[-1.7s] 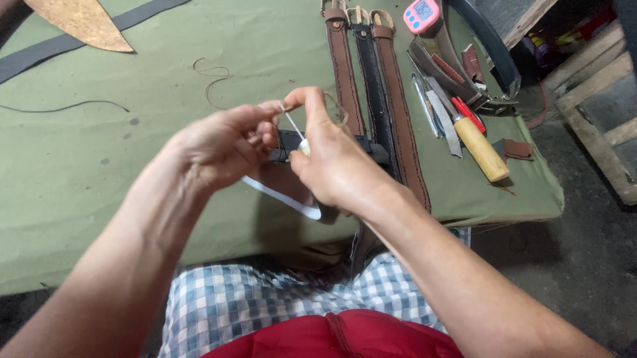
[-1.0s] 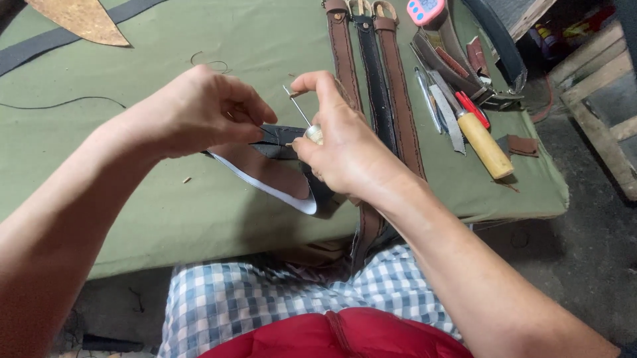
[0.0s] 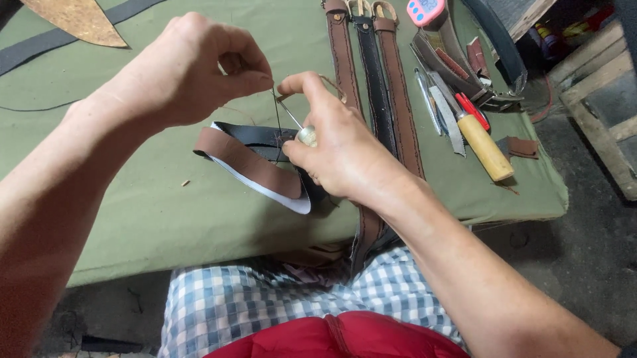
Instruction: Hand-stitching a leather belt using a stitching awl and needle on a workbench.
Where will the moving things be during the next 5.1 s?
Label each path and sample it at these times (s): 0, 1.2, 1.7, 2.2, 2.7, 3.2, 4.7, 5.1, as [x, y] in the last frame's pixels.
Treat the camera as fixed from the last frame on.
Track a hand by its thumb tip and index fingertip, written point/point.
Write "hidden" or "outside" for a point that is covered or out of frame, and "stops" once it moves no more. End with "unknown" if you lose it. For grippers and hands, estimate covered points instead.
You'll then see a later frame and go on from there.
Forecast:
stitching awl with pale wooden handle: [307, 135] [315, 124] [315, 129] [315, 133] [316, 131] [308, 135] [312, 137] [309, 142]
dark stitching thread: [276, 111] [280, 96] [283, 103] [286, 110] [286, 103] [278, 111] [281, 129] [282, 124]
left hand: [264, 82]/[263, 83] [262, 73]/[251, 95] [269, 101]/[262, 103] [264, 117]/[279, 103] [259, 99]/[252, 89] [247, 98]/[245, 84] [289, 103]/[282, 84] [266, 107]/[279, 87]
right hand: [290, 146]/[280, 98] [291, 130]/[286, 83] [288, 134]/[288, 88] [291, 137]/[295, 86] [292, 134]/[295, 103] [281, 138]/[281, 105] [295, 141]/[285, 106] [290, 145]/[283, 108]

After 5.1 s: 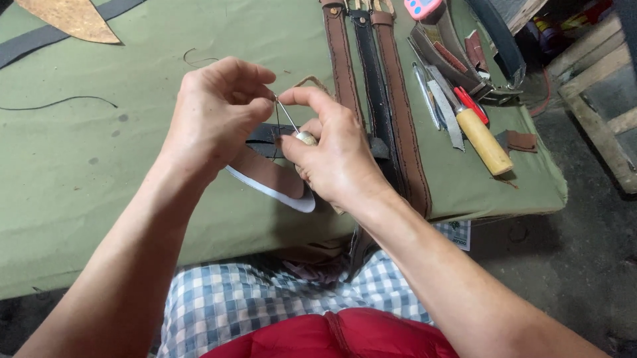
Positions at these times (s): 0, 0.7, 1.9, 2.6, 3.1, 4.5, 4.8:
stitching awl with pale wooden handle: [306, 139] [307, 139] [310, 141] [317, 165] [318, 162] [328, 164] [327, 164]
left hand: [262, 104]/[274, 83] [258, 93]/[261, 85] [272, 110]/[280, 104] [277, 135]/[280, 122] [273, 131]/[277, 113] [269, 135]/[271, 120] [253, 125]/[259, 109]
right hand: [286, 142]/[279, 105] [282, 140]/[278, 100] [291, 141]/[279, 104] [308, 140]/[283, 125] [311, 136]/[285, 119] [320, 140]/[295, 123] [319, 141]/[294, 123]

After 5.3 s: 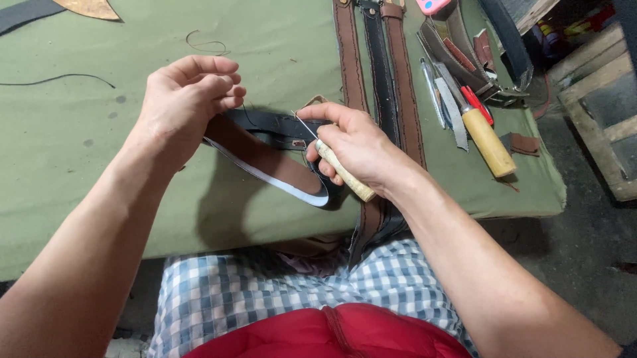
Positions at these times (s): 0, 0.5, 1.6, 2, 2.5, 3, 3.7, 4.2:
black and brown leather belt with white lining and brass buckle: [281, 159] [280, 158] [297, 169] [297, 169] [297, 169] [296, 167] [299, 175] [284, 147]
dark stitching thread: [249, 117] [275, 130] [278, 128] [278, 126] [280, 127] [279, 126] [279, 129] [281, 137]
left hand: [230, 82]/[232, 72] [239, 87]/[243, 76] [286, 161]/[295, 146] [288, 164]/[292, 140] [288, 166]/[298, 146] [279, 159]/[294, 147] [290, 163]/[285, 142] [294, 164]/[262, 132]
right hand: [324, 134]/[297, 116] [324, 135]/[297, 116] [317, 136]/[294, 116] [317, 136]/[293, 117] [316, 137]/[291, 117] [317, 135]/[292, 117] [313, 136]/[289, 118] [298, 154]/[296, 118]

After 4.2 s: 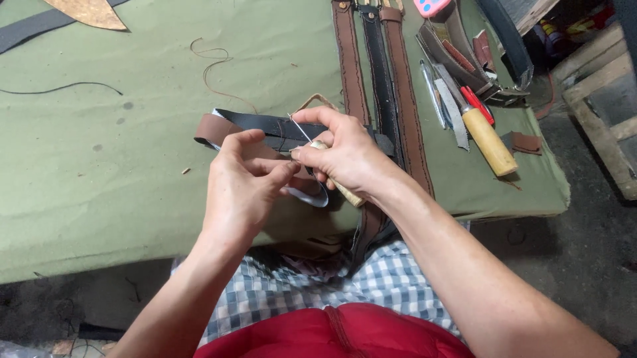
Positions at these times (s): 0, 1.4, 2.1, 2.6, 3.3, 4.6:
stitching awl with pale wooden handle: [326, 165] [329, 159] [325, 148] [324, 147] [327, 161] [326, 155]
black and brown leather belt with white lining and brass buckle: [285, 149] [286, 163] [282, 159] [282, 159] [285, 160] [291, 162]
dark stitching thread: [282, 139] [288, 137] [286, 117] [291, 120] [293, 111] [298, 121]
left hand: [294, 165]/[263, 135] [279, 132]/[280, 131] [286, 96]/[281, 89] [299, 98]/[294, 98] [278, 96]/[280, 90] [292, 110]/[295, 103]
right hand: [298, 155]/[296, 121] [305, 152]/[301, 116] [299, 148]/[297, 110] [302, 152]/[297, 115] [298, 143]/[296, 107] [306, 144]/[303, 108]

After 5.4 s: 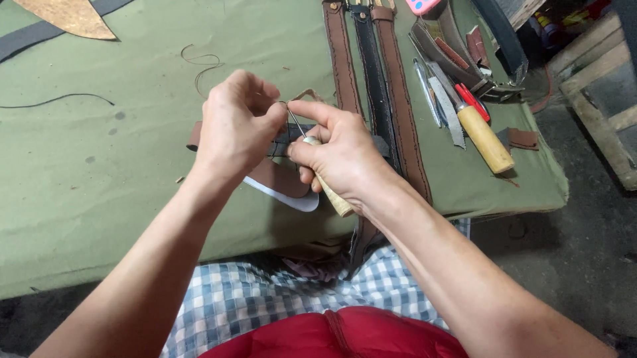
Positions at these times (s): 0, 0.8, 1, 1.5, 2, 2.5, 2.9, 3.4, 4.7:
stitching awl with pale wooden handle: [316, 165] [312, 163] [314, 160] [322, 167] [341, 188] [329, 170] [326, 178] [340, 194] [341, 194]
black and brown leather belt with white lining and brass buckle: [282, 171] [281, 176] [280, 175] [288, 176] [292, 177] [291, 175] [291, 181] stops
dark stitching thread: [285, 111] [287, 135] [282, 133] hidden hidden hidden hidden hidden hidden
left hand: [279, 110]/[279, 100] [280, 123]/[286, 122] [275, 129]/[294, 100] [279, 141]/[288, 132] [288, 144]/[297, 141] [287, 141]/[296, 138] [284, 152]/[292, 148] [287, 152]/[295, 150] [289, 157]/[294, 153]
right hand: [294, 151]/[293, 110] [294, 167]/[291, 127] [298, 171]/[288, 127] [317, 177]/[297, 135] [308, 185]/[296, 145] [314, 185]/[299, 142] [315, 192]/[300, 156] stops

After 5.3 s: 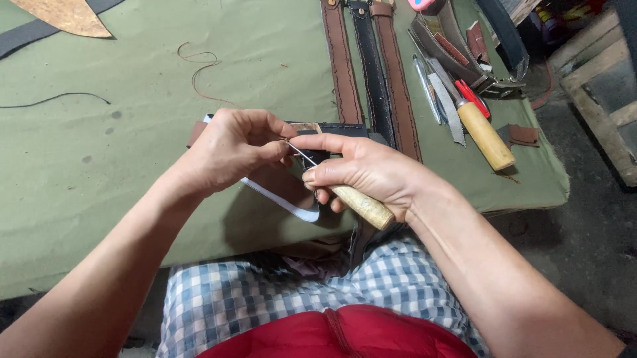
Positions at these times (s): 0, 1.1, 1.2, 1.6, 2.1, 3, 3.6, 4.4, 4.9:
stitching awl with pale wooden handle: [340, 188] [328, 174] [327, 176] [335, 193] [339, 188] [333, 192] [331, 196] [315, 176] [332, 197]
left hand: [289, 153]/[298, 146] [282, 148]/[295, 143] [283, 150]/[295, 145] [285, 149]/[297, 144] [292, 148]/[299, 124] [283, 142]/[292, 127] [285, 140]/[287, 137] [289, 136]/[284, 140] [290, 138]/[287, 139]
right hand: [307, 180]/[291, 143] [318, 187]/[298, 141] [320, 185]/[299, 143] [312, 194]/[296, 149] [302, 175]/[290, 138] [297, 173]/[292, 141] [294, 179]/[292, 141] [309, 182]/[290, 132] [304, 185]/[300, 141]

